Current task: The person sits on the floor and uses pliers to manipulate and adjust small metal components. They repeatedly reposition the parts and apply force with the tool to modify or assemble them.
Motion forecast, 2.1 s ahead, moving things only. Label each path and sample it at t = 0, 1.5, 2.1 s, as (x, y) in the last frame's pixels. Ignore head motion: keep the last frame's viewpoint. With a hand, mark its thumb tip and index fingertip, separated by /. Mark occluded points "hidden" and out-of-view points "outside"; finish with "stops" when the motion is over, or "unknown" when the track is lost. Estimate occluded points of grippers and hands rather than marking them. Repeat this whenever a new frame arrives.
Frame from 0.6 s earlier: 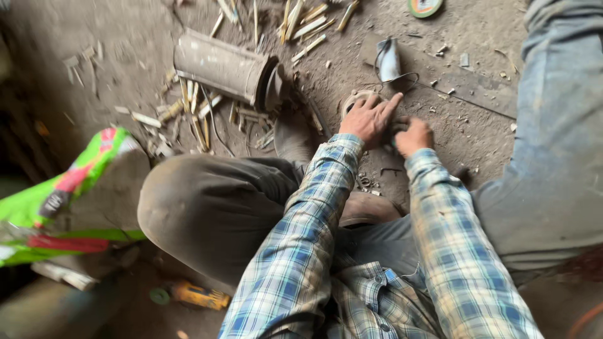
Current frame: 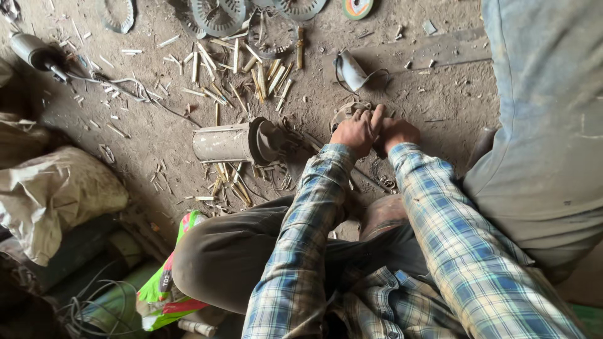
dark metal pliers: (380, 141) (354, 130) (356, 132)
left hand: (370, 128)/(379, 101) (345, 130)/(344, 98) (350, 121)/(350, 100)
right hand: (373, 137)/(384, 134) (358, 132)/(350, 110) (357, 129)/(351, 110)

